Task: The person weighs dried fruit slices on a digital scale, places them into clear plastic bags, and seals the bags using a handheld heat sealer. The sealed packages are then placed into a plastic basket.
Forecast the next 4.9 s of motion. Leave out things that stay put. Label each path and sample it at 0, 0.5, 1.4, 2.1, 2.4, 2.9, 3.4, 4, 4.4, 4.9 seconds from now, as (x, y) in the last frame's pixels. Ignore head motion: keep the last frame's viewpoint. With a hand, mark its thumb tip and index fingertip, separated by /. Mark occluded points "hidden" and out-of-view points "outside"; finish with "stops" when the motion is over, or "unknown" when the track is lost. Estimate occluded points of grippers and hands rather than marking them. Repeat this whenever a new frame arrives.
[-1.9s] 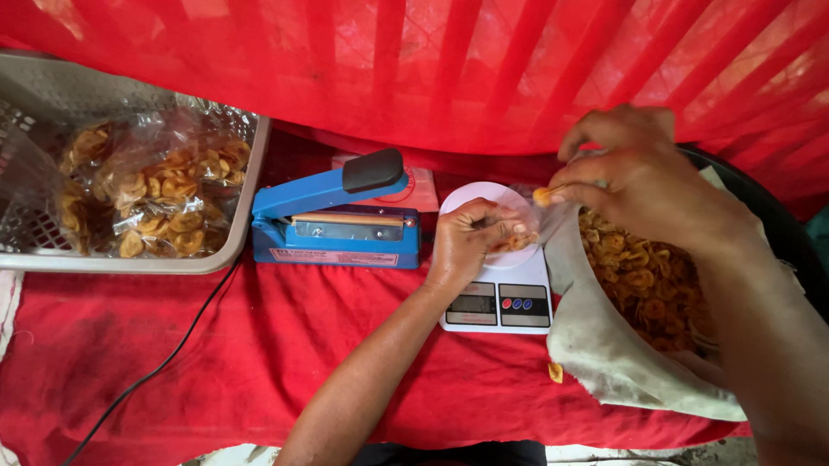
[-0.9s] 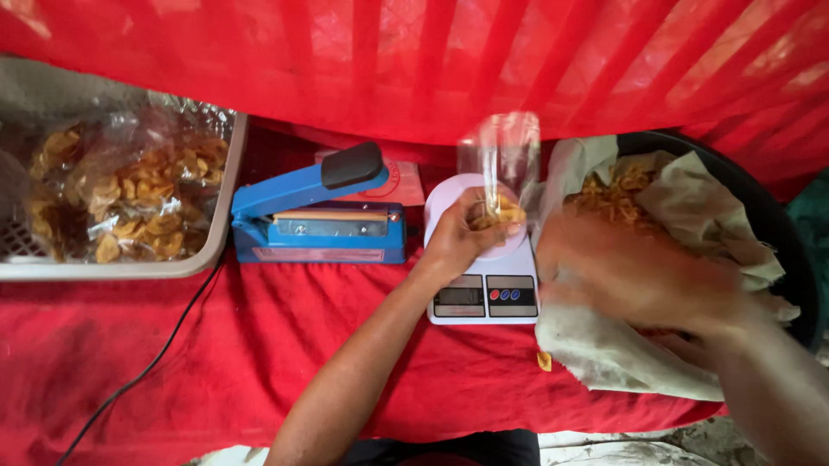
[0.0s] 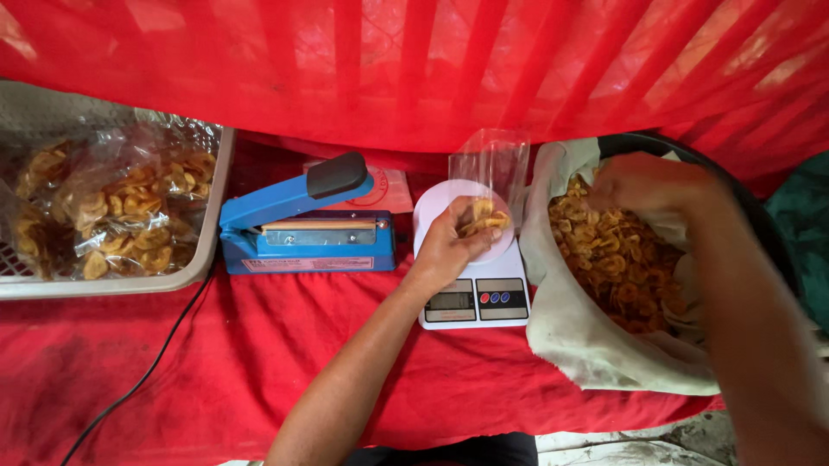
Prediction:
clear plastic bag with fruit slices: (488, 188) (491, 189) (502, 196) (507, 211) (502, 205) (498, 197) (499, 196) (502, 196) (502, 197) (514, 204)
dried fruit slice: hidden hidden (610, 159) (504, 192) hidden hidden hidden hidden hidden hidden
left hand: (495, 236)/(491, 211) (495, 234)/(489, 211) (503, 240)/(497, 215) (511, 258)/(505, 217) (510, 258)/(507, 218) (508, 241)/(505, 232) (504, 241)/(504, 215) (506, 240)/(507, 216) (506, 242)/(506, 217) (510, 250)/(508, 220)
right hand: (590, 212)/(597, 207) (612, 196)/(597, 184) (624, 158)/(619, 150) (517, 197)/(515, 185) (514, 177)/(502, 170) (547, 177)/(526, 146) (580, 242)/(560, 197) (620, 206)/(611, 196) (612, 222)/(613, 215) (608, 162)/(602, 147)

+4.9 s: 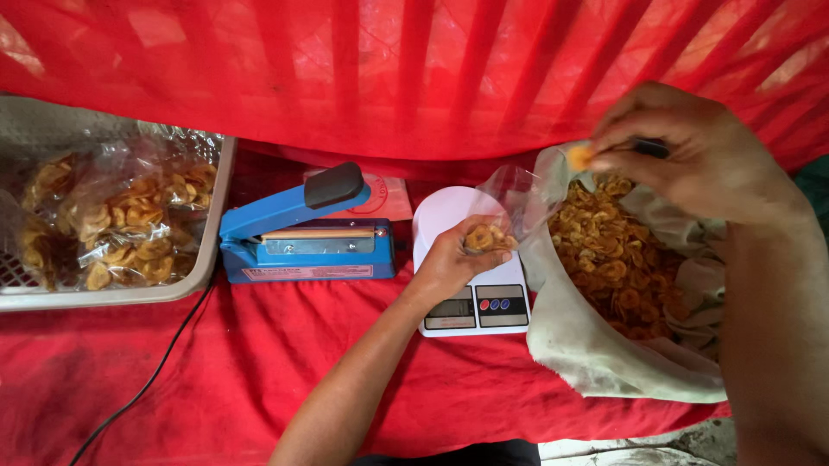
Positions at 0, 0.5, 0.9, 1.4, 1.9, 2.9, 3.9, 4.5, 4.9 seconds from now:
dried fruit slice: hidden hidden hidden hidden hidden hidden (605, 186) (554, 176) hidden
right hand: (599, 170)/(594, 155) (599, 185)/(590, 154) (576, 261)/(597, 231) (600, 192)/(611, 195) (592, 208)/(589, 203) (616, 239)/(607, 221) (625, 184)/(620, 178) (558, 165)/(551, 167) (602, 200)/(610, 205)

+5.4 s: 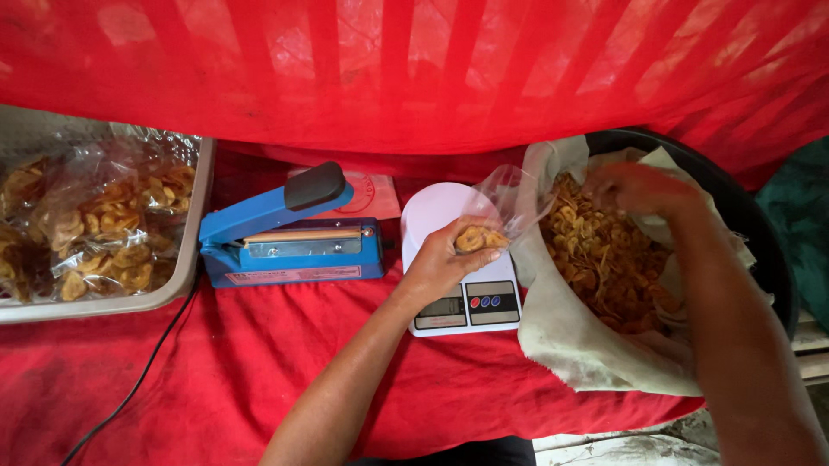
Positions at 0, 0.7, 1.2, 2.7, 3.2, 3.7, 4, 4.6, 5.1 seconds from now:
dried fruit slice: hidden hidden hidden hidden hidden (595, 154) (545, 183) hidden hidden
right hand: (587, 203)/(586, 196) (618, 178)/(605, 168) (583, 155)/(571, 140) (589, 153)/(581, 143) (562, 192)/(561, 184) (619, 151)/(621, 147) (559, 179)/(573, 167) (561, 229)/(558, 203) (563, 245)/(552, 206)

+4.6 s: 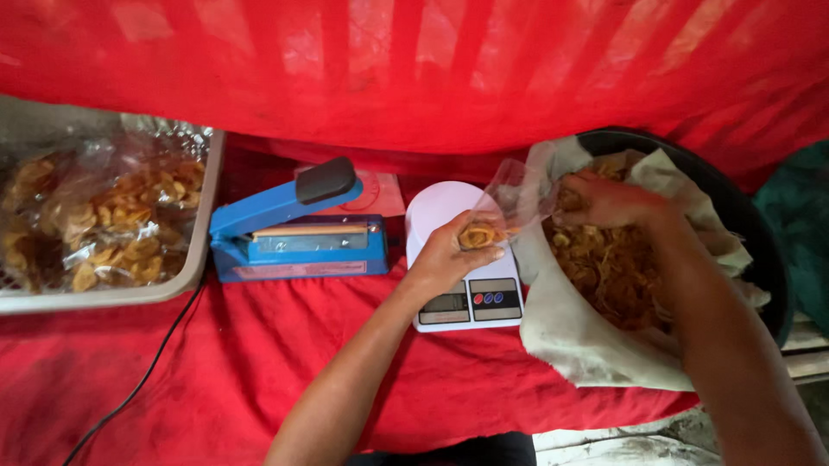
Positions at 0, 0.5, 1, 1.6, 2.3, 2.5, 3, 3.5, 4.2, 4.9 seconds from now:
dried fruit slice: hidden hidden hidden hidden (594, 191) (611, 177) hidden hidden hidden hidden
dried fruit slice: hidden hidden hidden hidden hidden hidden hidden hidden (599, 190) (572, 172)
right hand: (564, 230)/(562, 205) (566, 246)/(556, 207) (605, 195)/(591, 197) (586, 221)/(587, 211) (606, 192)/(602, 189) (626, 170)/(609, 158) (593, 161)/(577, 151) (586, 209)/(582, 198) (623, 186)/(618, 181) (588, 173)/(582, 161)

